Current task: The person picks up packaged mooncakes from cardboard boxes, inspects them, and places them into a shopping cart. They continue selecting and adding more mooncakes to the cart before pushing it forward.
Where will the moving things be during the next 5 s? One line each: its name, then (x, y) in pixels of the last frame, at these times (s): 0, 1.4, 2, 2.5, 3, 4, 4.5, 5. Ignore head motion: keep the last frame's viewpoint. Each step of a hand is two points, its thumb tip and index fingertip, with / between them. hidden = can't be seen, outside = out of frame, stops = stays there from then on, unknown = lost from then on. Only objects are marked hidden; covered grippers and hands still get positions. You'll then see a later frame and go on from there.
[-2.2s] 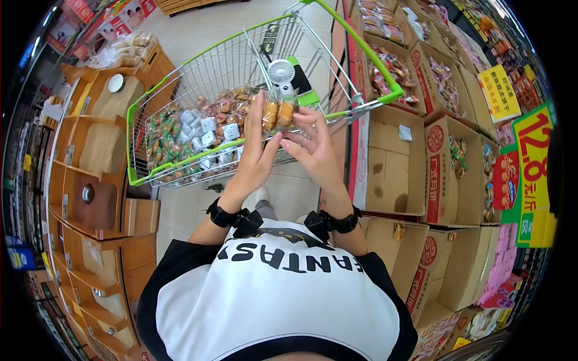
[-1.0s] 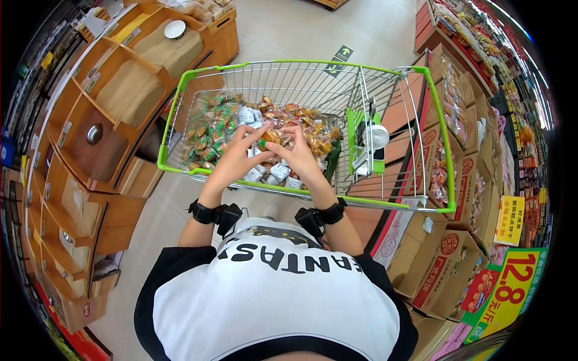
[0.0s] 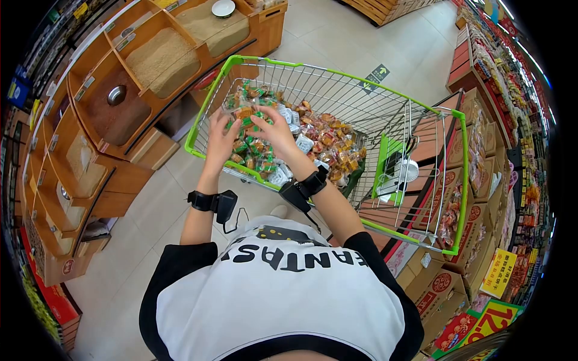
left hand: (237, 119)/(233, 115) (261, 141)/(265, 139) (340, 169)/(345, 166) (400, 231)/(402, 229) (425, 292)/(425, 292) (444, 313)/(441, 315) (461, 310)/(459, 313) (454, 300)/(456, 297)
right hand: (254, 114)/(255, 104) (299, 145)/(300, 125) (342, 201)/(341, 182) (408, 258)/(414, 239) (433, 315)/(443, 304) (434, 340)/(439, 336) (443, 351)/(447, 350) (438, 340)/(439, 340)

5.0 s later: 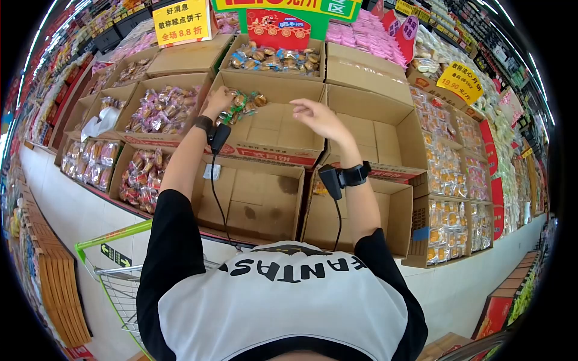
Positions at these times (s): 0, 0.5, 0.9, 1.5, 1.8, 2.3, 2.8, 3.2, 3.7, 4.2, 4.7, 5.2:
pair of mooncakes in clear and green wrappers: hidden hidden hidden hidden hidden (241, 102) (243, 103) (262, 93) (292, 111) (266, 142) (239, 169) (210, 199)
left hand: (231, 93)/(228, 89) (243, 102)/(232, 95) (240, 103)/(229, 94) (238, 101)/(236, 96) (239, 107)/(237, 99) (240, 107)/(237, 101) (241, 101)/(238, 102) (259, 89)/(256, 90) (279, 117)/(276, 116) (237, 141)/(237, 144) (210, 173)/(209, 175) (191, 210)/(190, 210)
right hand: (296, 113)/(294, 102) (297, 124)/(295, 115) (301, 130)/(297, 121) (294, 132)/(291, 124) (296, 135)/(290, 126) (294, 135)/(291, 128) (291, 135)/(289, 129) (289, 136)/(288, 127) (288, 134)/(292, 126) (276, 152)/(277, 134) (257, 171)/(253, 152) (221, 210)/(213, 179)

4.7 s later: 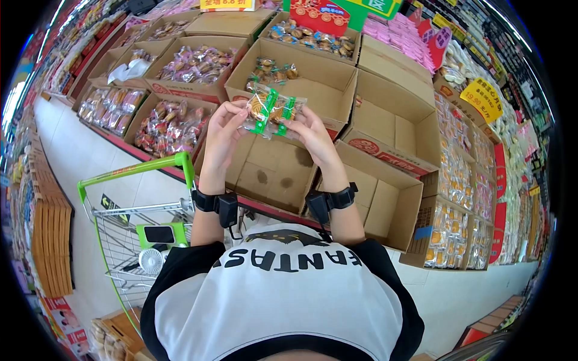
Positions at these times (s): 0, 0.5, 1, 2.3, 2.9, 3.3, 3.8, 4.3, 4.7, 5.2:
pair of mooncakes in clear and green wrappers: (271, 112) (237, 134) (210, 168) (167, 299) (163, 330) (190, 344) outside hidden hidden hidden
left hand: (244, 109)/(242, 110) (216, 141)/(214, 141) (198, 185)/(197, 186) (177, 308)/(148, 307) (175, 337)/(159, 335) (192, 349)/(195, 345) outside outside outside (187, 345)/(185, 340)
right hand: (287, 117)/(285, 103) (247, 145)/(243, 118) (215, 185)/(208, 150) (185, 307)/(150, 285) (172, 335)/(154, 320) (186, 346)/(177, 332) outside/(188, 356) outside outside/(209, 358) (201, 349)/(196, 343)

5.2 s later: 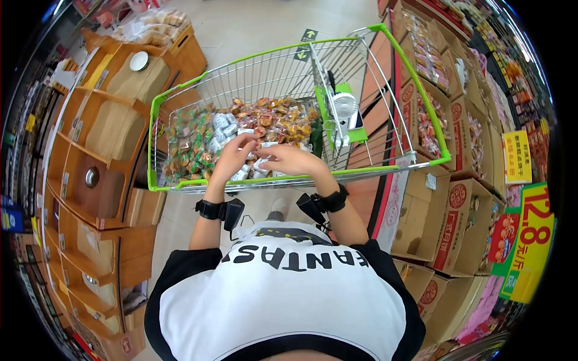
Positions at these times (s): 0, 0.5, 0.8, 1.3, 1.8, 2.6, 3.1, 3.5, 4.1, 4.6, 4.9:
left hand: (252, 140)/(257, 138) (325, 138)/(330, 138) (377, 160)/(382, 161) (428, 203)/(428, 205) (446, 222)/(446, 224) (482, 235)/(480, 239) (494, 232)/(495, 233) (484, 226)/(483, 225) (469, 225)/(470, 225) (461, 227)/(464, 226) (462, 228)/(460, 228)
right hand: (261, 164)/(260, 154) (335, 166)/(331, 149) (382, 180)/(381, 164) (436, 221)/(438, 206) (455, 243)/(455, 232) (481, 262)/(483, 261) (487, 264)/(489, 264) (482, 263)/(481, 263) (480, 257)/(479, 257) (480, 250)/(479, 249) (478, 249)/(477, 248)

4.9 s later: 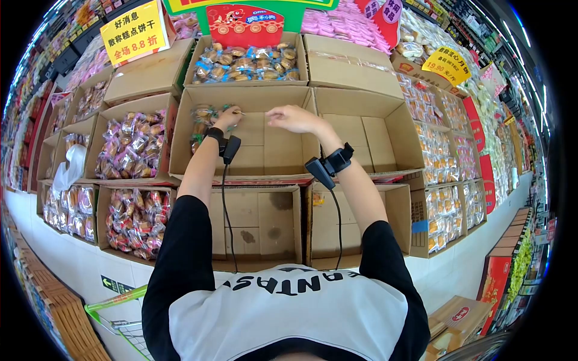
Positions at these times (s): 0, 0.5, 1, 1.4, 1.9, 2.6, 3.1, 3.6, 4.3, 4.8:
pair of mooncakes in clear and green wrappers: (231, 112) (231, 113) (230, 110) (229, 110) (229, 112) (260, 133) (254, 233) (228, 277) (182, 317) (189, 326)
left hand: (241, 112)/(242, 110) (239, 111)/(240, 110) (243, 114)/(239, 104) (244, 115)/(236, 107) (239, 114)/(229, 104) (244, 123)/(246, 112) (241, 252)/(223, 228) (215, 295)/(191, 279) (178, 331)/(164, 333) (193, 341)/(178, 344)
right hand: (269, 120)/(267, 114) (277, 128)/(276, 118) (287, 131)/(285, 121) (287, 134)/(285, 125) (289, 138)/(286, 128) (272, 150)/(281, 114) (277, 234)/(276, 213) (261, 259)/(255, 239) (201, 296)/(188, 276) (204, 304)/(189, 293)

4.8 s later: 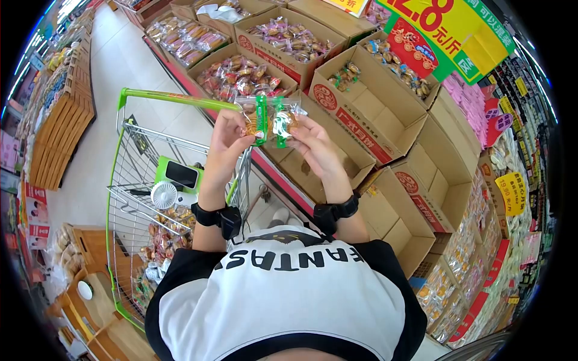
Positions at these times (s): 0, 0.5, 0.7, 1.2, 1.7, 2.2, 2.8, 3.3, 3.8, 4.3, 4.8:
pair of mooncakes in clear and green wrappers: (270, 122) (266, 139) (266, 150) (256, 201) (251, 230) (208, 265) (151, 311) (160, 320) (142, 340) hidden hidden
left hand: (254, 135)/(239, 122) (248, 149)/(240, 121) (248, 161)/(240, 133) (244, 211)/(228, 190) (254, 246)/(240, 234) (216, 281)/(205, 277) (157, 315)/(129, 307) (157, 326)/(152, 322) (147, 348)/(144, 350) (161, 320)/(156, 315) (159, 305)/(163, 304)
right hand: (294, 126)/(288, 114) (297, 127)/(277, 125) (297, 131)/(274, 131) (270, 179)/(252, 180) (267, 249)/(240, 208) (230, 287)/(191, 232) (162, 319)/(136, 296) (159, 324)/(154, 312) (146, 337)/(128, 321) (156, 325)/(151, 323) (136, 339)/(118, 337)

